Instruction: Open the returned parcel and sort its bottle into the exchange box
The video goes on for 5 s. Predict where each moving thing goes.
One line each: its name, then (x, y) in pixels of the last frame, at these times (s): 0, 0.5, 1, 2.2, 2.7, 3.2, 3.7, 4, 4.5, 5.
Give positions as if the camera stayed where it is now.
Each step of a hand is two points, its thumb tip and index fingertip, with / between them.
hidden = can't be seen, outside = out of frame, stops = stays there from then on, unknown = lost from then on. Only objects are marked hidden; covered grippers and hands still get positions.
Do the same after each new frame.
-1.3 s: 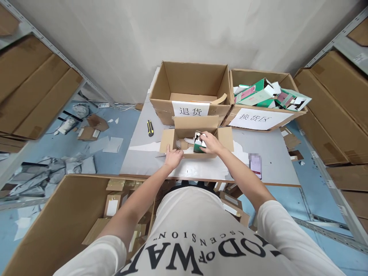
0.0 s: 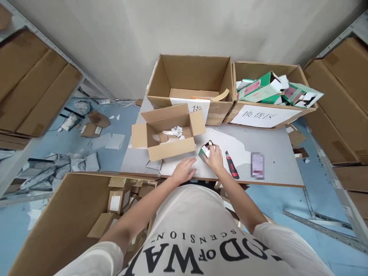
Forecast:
green and white bottle carton: (206, 151) (209, 151) (209, 151) (205, 153) (201, 158) hidden hidden hidden hidden hidden
cream white bottle: hidden hidden hidden (209, 149) (217, 137) (209, 141) (207, 142) (208, 139) stops
left hand: (194, 169)/(195, 157) (211, 160)/(205, 143) (208, 159)/(208, 150) (210, 160)/(205, 145) (213, 168)/(195, 143) (200, 159)/(201, 151) (196, 153)/(210, 155) (207, 162)/(197, 150) (199, 158)/(202, 154) (209, 165)/(196, 154)
right hand: (204, 155)/(207, 149) (217, 163)/(209, 160) (211, 155)/(208, 151) (215, 149)/(213, 139) (227, 114)/(222, 111) (226, 123)/(215, 116) (215, 127)/(211, 116) (215, 126)/(214, 114) (221, 120)/(216, 113) (221, 126)/(219, 116)

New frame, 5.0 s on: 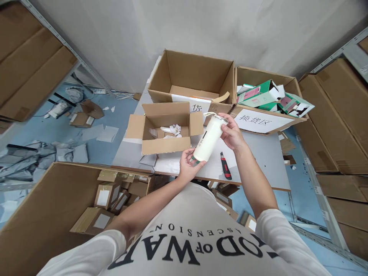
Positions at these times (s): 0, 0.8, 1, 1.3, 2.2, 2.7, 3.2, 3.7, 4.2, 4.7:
cream white bottle: (209, 138) (211, 141) (212, 140) (210, 138) (210, 138) (211, 137) (213, 142) (205, 149) (205, 150) (201, 153)
left hand: (205, 163)/(193, 151) (194, 153)/(203, 151) (202, 164)/(195, 149) (204, 162)/(194, 151) (193, 153)/(197, 150) (191, 152)/(195, 150) (207, 168)/(193, 150) (207, 160)/(198, 148) stops
right hand: (221, 126)/(219, 116) (229, 129)/(224, 118) (229, 127)/(226, 117) (226, 126)/(225, 117) (225, 126)/(225, 117) (228, 125)/(230, 117) (225, 142)/(231, 134) (213, 151)/(211, 139) (212, 148)/(212, 138) (201, 164)/(201, 151)

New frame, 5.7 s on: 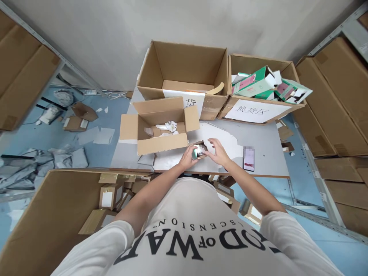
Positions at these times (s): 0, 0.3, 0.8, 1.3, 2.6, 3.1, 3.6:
left hand: (200, 159)/(197, 149) (201, 159)/(198, 148) (201, 160)/(197, 148) (201, 161)/(198, 146) (187, 162)/(186, 153) (151, 150)/(148, 147) (148, 142)/(148, 141)
right hand: (204, 154)/(204, 144) (204, 154)/(201, 148) (202, 152)/(199, 147) (202, 159)/(200, 153) unknown

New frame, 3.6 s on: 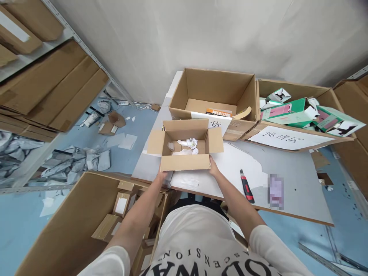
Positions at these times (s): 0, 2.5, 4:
brown cardboard parcel box: (186, 146) (215, 166) (215, 167)
red and black utility knife: (247, 187) (211, 163) (237, 196)
left hand: (170, 158)/(171, 156) (202, 167)/(193, 160) (187, 164)/(192, 163)
right hand: (203, 164)/(205, 155) (220, 163)/(204, 161) (239, 183)/(236, 183)

